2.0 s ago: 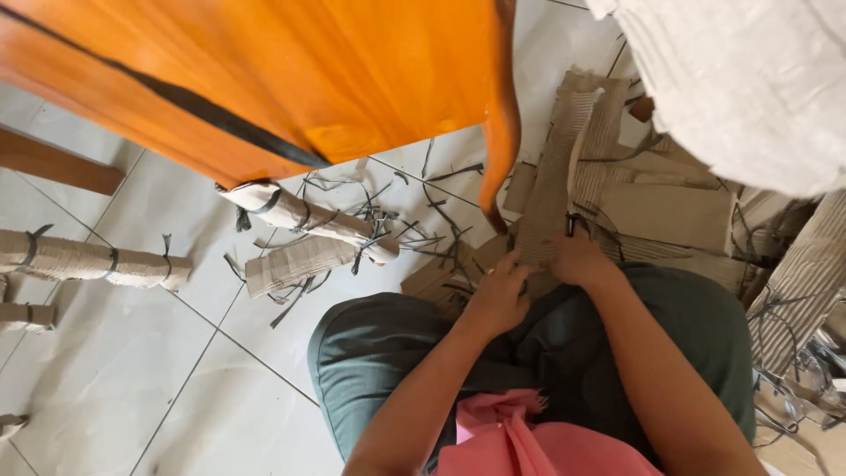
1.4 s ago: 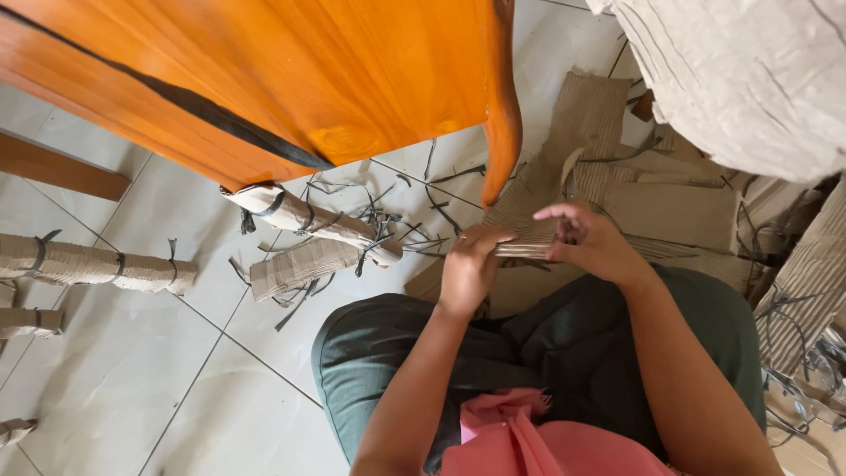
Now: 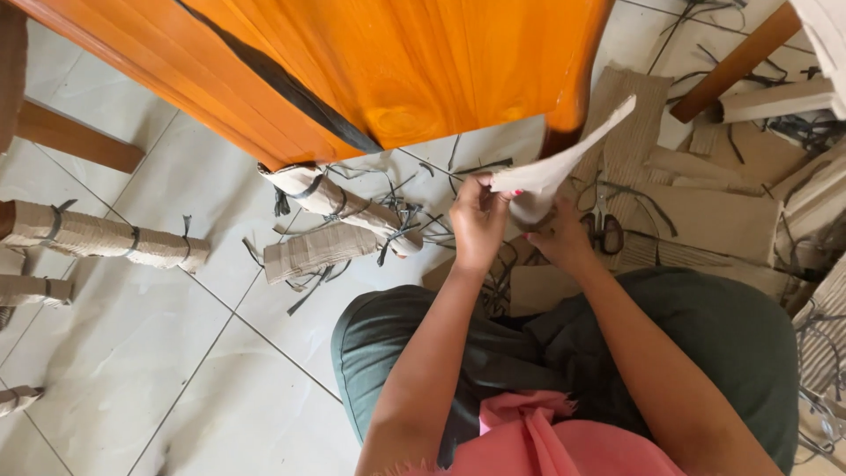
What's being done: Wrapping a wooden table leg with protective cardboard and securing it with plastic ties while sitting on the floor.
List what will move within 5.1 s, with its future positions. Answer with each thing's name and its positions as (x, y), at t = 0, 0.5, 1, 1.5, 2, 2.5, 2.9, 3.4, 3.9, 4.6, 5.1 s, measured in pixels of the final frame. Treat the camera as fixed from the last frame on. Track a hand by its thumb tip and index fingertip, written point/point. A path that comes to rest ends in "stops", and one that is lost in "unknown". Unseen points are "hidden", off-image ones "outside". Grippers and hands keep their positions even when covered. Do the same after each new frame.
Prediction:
corrugated cardboard sheet: (545, 178) (543, 173) (553, 169) (549, 164) (570, 146) (570, 142) (567, 125) (562, 120) (548, 139) (556, 139) (563, 141)
left hand: (508, 186)/(495, 181) (502, 184)/(483, 181) (521, 182)/(500, 177) (527, 173)/(504, 162) (569, 185)/(531, 149) (552, 178)/(537, 127) (540, 177)/(540, 126) (551, 167)/(536, 132) (551, 200)/(536, 157) (550, 185)/(555, 153) (504, 203)/(477, 153)
right hand: (526, 232)/(551, 196) (538, 213)/(542, 211) (548, 209)/(558, 201) (522, 199)/(532, 191) (518, 190)/(542, 156) (555, 171)/(612, 114) (519, 120)/(566, 87) (514, 124)/(534, 111) (507, 131)/(536, 132) (510, 133)/(592, 77) (518, 123)/(575, 105)

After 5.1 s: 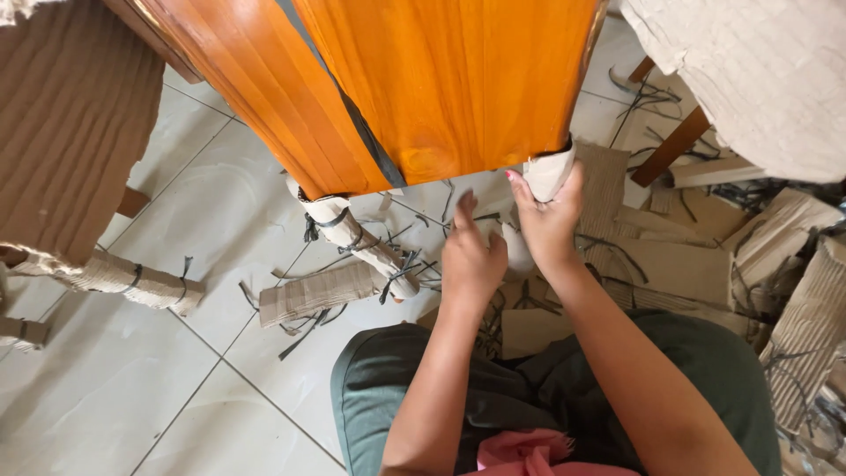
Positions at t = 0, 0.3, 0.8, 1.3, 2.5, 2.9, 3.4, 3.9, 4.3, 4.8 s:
corrugated cardboard sheet: (539, 188) (549, 173) (531, 205) (531, 211) (531, 211) (529, 211) (525, 207) (524, 212) (525, 217) (534, 200)
short black plastic tie: hidden hidden hidden hidden (576, 232) (588, 186) (560, 192) (490, 178) (562, 208) (582, 207)
left hand: (492, 237)/(469, 196) (566, 207)/(529, 165) (532, 162)/(520, 155) (530, 159)/(526, 151) (514, 166)/(515, 162) (513, 169)/(514, 166) (525, 155)/(523, 152) (515, 169)/(495, 169) (527, 181)/(505, 174) (529, 188)/(536, 170)
right hand: (502, 173)/(547, 160) (540, 173)/(566, 144) (538, 168)/(547, 122) (518, 177)/(553, 137) (567, 249)/(562, 245) (571, 172)/(576, 169) (520, 187)/(541, 140) (511, 175)/(539, 134) (518, 182)/(527, 141) (575, 231)/(578, 208)

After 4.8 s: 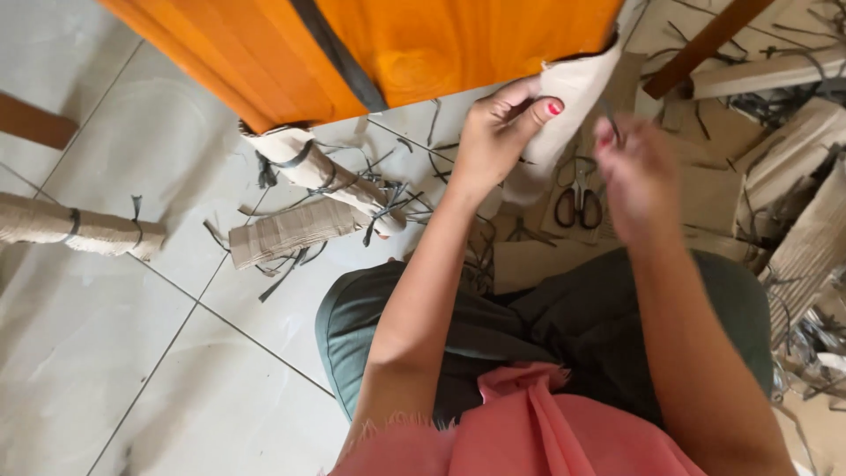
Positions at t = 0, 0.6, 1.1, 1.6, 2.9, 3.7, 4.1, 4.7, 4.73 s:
corrugated cardboard sheet: (560, 122) (556, 119) (554, 120) (550, 118) (543, 134) (553, 131) (567, 93) stops
black plastic tie: hidden (492, 238) (501, 269) (602, 166) (519, 95) (564, 148) (602, 135) (579, 137) (576, 138)
left hand: (556, 105)/(565, 81) (557, 102)/(554, 80) (558, 103)/(555, 81) (555, 91)/(552, 72) (537, 76)/(544, 68) (549, 118)/(558, 120) (578, 100)/(594, 100) (585, 107)/(604, 113) (583, 108)/(601, 117)
right hand: (600, 158)/(607, 130) (493, 251)/(484, 253) (508, 254)/(504, 259) (609, 160)/(606, 119) (525, 90)/(557, 93) (548, 116)/(583, 55) (571, 128)/(575, 85) (606, 140)/(566, 131) (603, 136)/(565, 126)

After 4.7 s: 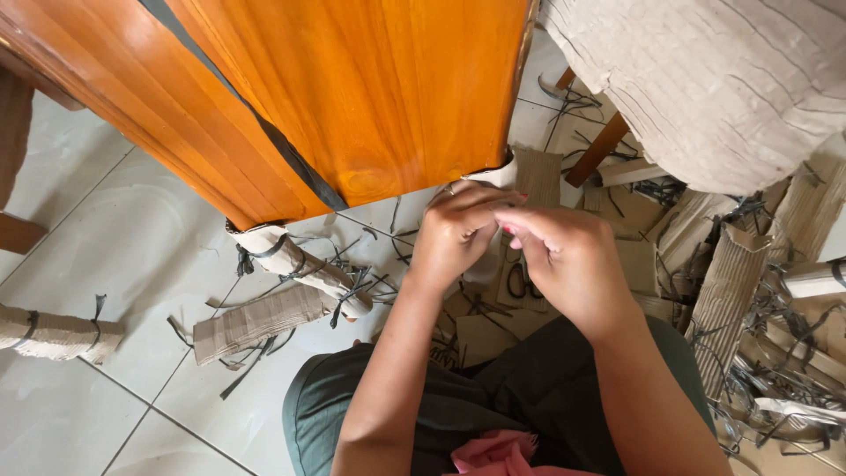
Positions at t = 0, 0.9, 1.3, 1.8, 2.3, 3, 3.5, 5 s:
black plastic tie: (504, 222) (498, 192) (488, 199) (482, 193) (491, 191) (487, 217) (471, 219) (477, 207)
left hand: (505, 201)/(519, 206) (504, 190)/(511, 193) (485, 185)/(486, 173) (477, 233)/(484, 215) (486, 208)/(492, 200) (494, 236)/(487, 236) (448, 232)/(454, 230) (481, 202)/(478, 198)
right hand: (524, 220)/(493, 214) (515, 204)/(504, 201) (505, 208)/(498, 207) (495, 193)/(494, 207) (499, 193)/(493, 197) (500, 218)/(493, 208) (486, 219)/(507, 206) (502, 197)/(514, 194)

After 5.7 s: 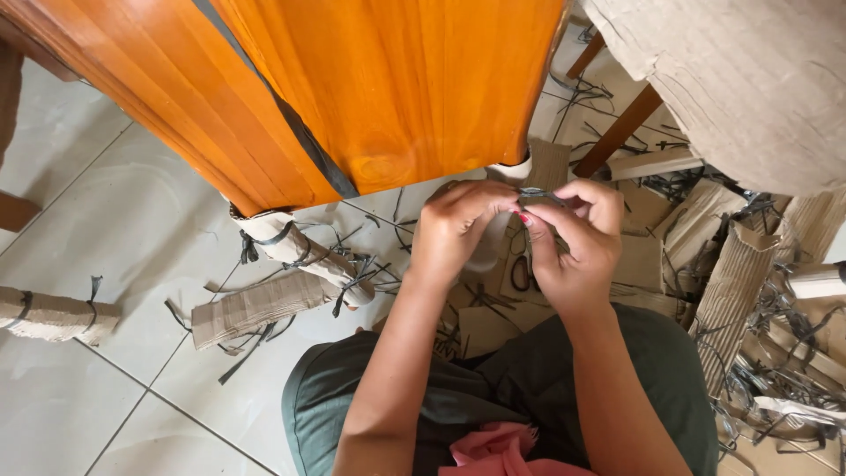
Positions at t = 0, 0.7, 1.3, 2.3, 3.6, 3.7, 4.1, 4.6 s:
black plastic tie: (526, 194) (502, 196) (502, 205) (505, 198) (500, 195) (501, 194) (493, 185) (493, 185)
left hand: (514, 195)/(519, 202) (498, 185)/(507, 187) (494, 212)/(505, 203) (503, 201)/(507, 200) (479, 197)/(478, 192) (474, 192)/(469, 187) (472, 286)/(460, 266) (509, 361)/(491, 355)
right hand: (528, 209)/(524, 211) (521, 204)/(516, 204) (518, 208)/(509, 218) (516, 194)/(506, 206) (526, 201)/(517, 197) (531, 201)/(523, 200) (564, 250)/(565, 255) (509, 335)/(514, 341)

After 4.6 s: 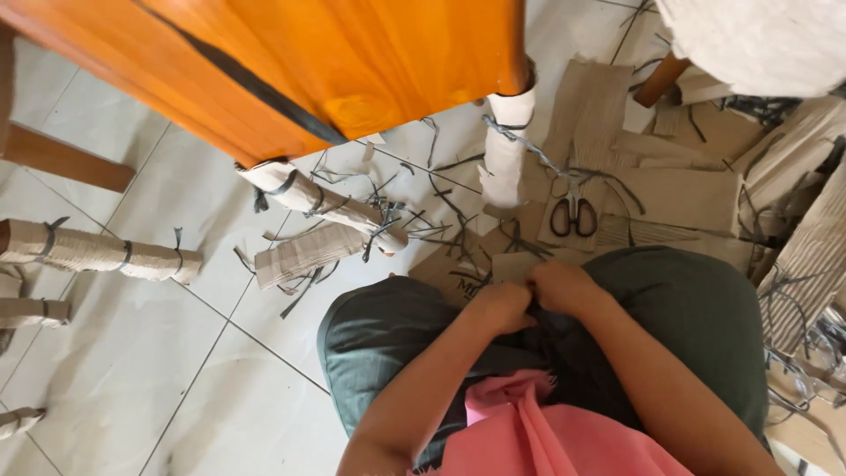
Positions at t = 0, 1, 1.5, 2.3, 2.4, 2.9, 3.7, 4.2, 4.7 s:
black plastic tie: (609, 178) (582, 182) (634, 219) (526, 202) (541, 189) (559, 160) (493, 183) (491, 185) (507, 175)
left hand: (537, 317)/(521, 310) (582, 260)/(614, 247) (575, 236)/(563, 193) (490, 198)/(495, 191) (472, 192)/(473, 180) (497, 201)/(468, 172) (475, 160)/(469, 163) (469, 180)/(448, 149) (485, 166)/(479, 139)
right hand: (539, 290)/(545, 296) (579, 225)/(585, 205) (622, 212)/(612, 207) (570, 204)/(571, 210) (607, 192)/(603, 198) (594, 159)/(589, 150) (501, 186)/(506, 157) (494, 180)/(499, 167) (499, 179)/(499, 162)

